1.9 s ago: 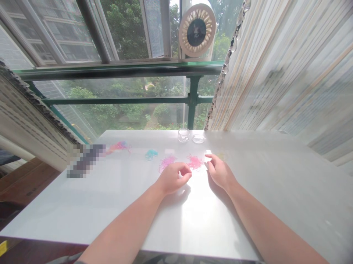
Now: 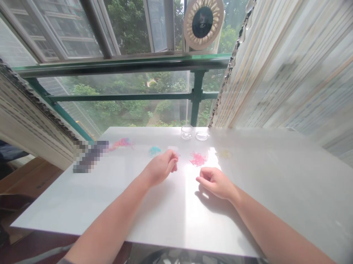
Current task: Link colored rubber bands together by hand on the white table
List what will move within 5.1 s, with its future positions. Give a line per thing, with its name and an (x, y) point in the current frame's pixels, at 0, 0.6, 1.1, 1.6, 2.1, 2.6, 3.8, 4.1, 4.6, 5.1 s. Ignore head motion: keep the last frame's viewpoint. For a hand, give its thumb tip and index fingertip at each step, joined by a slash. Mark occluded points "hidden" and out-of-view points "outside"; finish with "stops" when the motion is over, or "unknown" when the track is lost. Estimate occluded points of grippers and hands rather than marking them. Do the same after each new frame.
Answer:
purple rubber band: (177, 161) (191, 170) (194, 173) stops
left hand: (176, 159)/(175, 163) (188, 171)/(189, 175) (190, 173)/(189, 178) (190, 173)/(190, 179) (191, 175)/(190, 180) (191, 175)/(190, 180) (191, 174)/(189, 182) (191, 174)/(189, 181) stops
right hand: (199, 177)/(209, 183) (198, 178)/(198, 179) (199, 176)/(199, 180) (200, 176)/(199, 181) (202, 175)/(202, 179) (199, 178)/(197, 177) (199, 176)/(199, 182) (200, 176)/(198, 181) (200, 175)/(200, 181) (200, 175)/(201, 180)

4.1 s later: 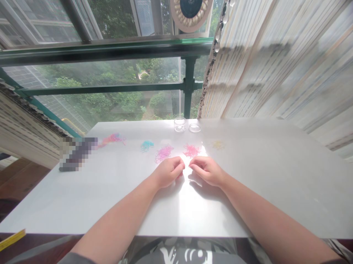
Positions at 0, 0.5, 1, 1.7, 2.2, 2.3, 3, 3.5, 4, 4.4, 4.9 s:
purple rubber band: (187, 165) (187, 165) (188, 165) (168, 155) (159, 153) (159, 153) hidden hidden hidden hidden hidden
left hand: (183, 166)/(182, 173) (183, 166)/(182, 173) (184, 166)/(184, 171) (166, 157)/(167, 160) (158, 154)/(159, 157) (158, 154)/(159, 156) (130, 141)/(135, 139) (124, 148)/(123, 142) (125, 148)/(123, 146) (124, 148)/(124, 148) (120, 146)/(123, 147)

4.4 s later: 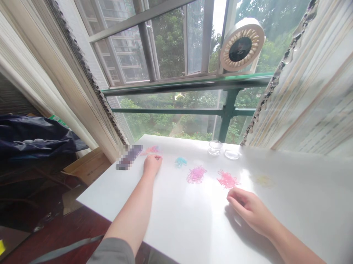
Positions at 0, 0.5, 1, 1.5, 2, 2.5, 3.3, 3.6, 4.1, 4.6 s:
pink rubber band: hidden (157, 154) (197, 165) (225, 195) stops
left hand: (161, 158)/(160, 159) (159, 156)/(161, 157) (196, 168)/(198, 171) (221, 197)/(220, 198) (218, 192)/(219, 195) (222, 195)/(224, 197) stops
right hand: (230, 198)/(233, 207) (229, 198)/(234, 208) (228, 198)/(230, 205) (228, 196)/(228, 203) (229, 196)/(230, 202) stops

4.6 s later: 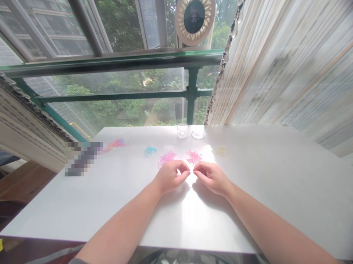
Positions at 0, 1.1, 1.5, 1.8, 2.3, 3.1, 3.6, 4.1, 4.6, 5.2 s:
pink rubber band: (191, 172) (201, 160) hidden hidden hidden hidden hidden hidden hidden hidden
pink rubber band: hidden hidden hidden hidden hidden hidden (128, 149) (146, 151) (192, 166) (192, 172)
left hand: (188, 173)/(188, 174) (185, 170)/(186, 173) (184, 170)/(186, 173) (185, 171)/(187, 173) (185, 171)/(187, 174) (145, 150)/(145, 147) (130, 150)/(130, 151) (145, 150)/(147, 153) (190, 167)/(187, 172) (189, 172)/(188, 177)
right hand: (196, 172)/(195, 176) (204, 161)/(201, 163) (210, 159)/(204, 159) (211, 159)/(205, 158) (211, 159)/(205, 158) (206, 163)/(203, 166) (203, 162)/(203, 168) (201, 165)/(202, 170) (194, 174)/(193, 173) (196, 175)/(197, 179)

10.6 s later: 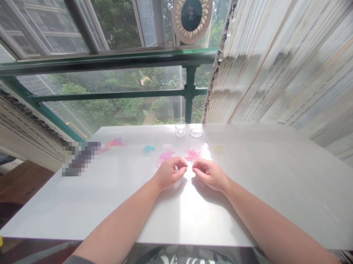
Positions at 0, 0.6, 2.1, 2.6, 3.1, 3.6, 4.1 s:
pink rubber band: (190, 169) (189, 164) (198, 159) hidden hidden hidden hidden
left hand: (185, 169)/(187, 170) (181, 165)/(183, 166) (182, 165)/(183, 167) (180, 163)/(181, 165) (176, 162)/(178, 163) (126, 154)/(121, 151) (127, 154)/(122, 150)
right hand: (195, 170)/(195, 173) (197, 170)/(196, 172) (201, 160)/(199, 162) (208, 160)/(203, 160) (196, 171)/(208, 177) (195, 174)/(208, 176) (194, 174)/(206, 178)

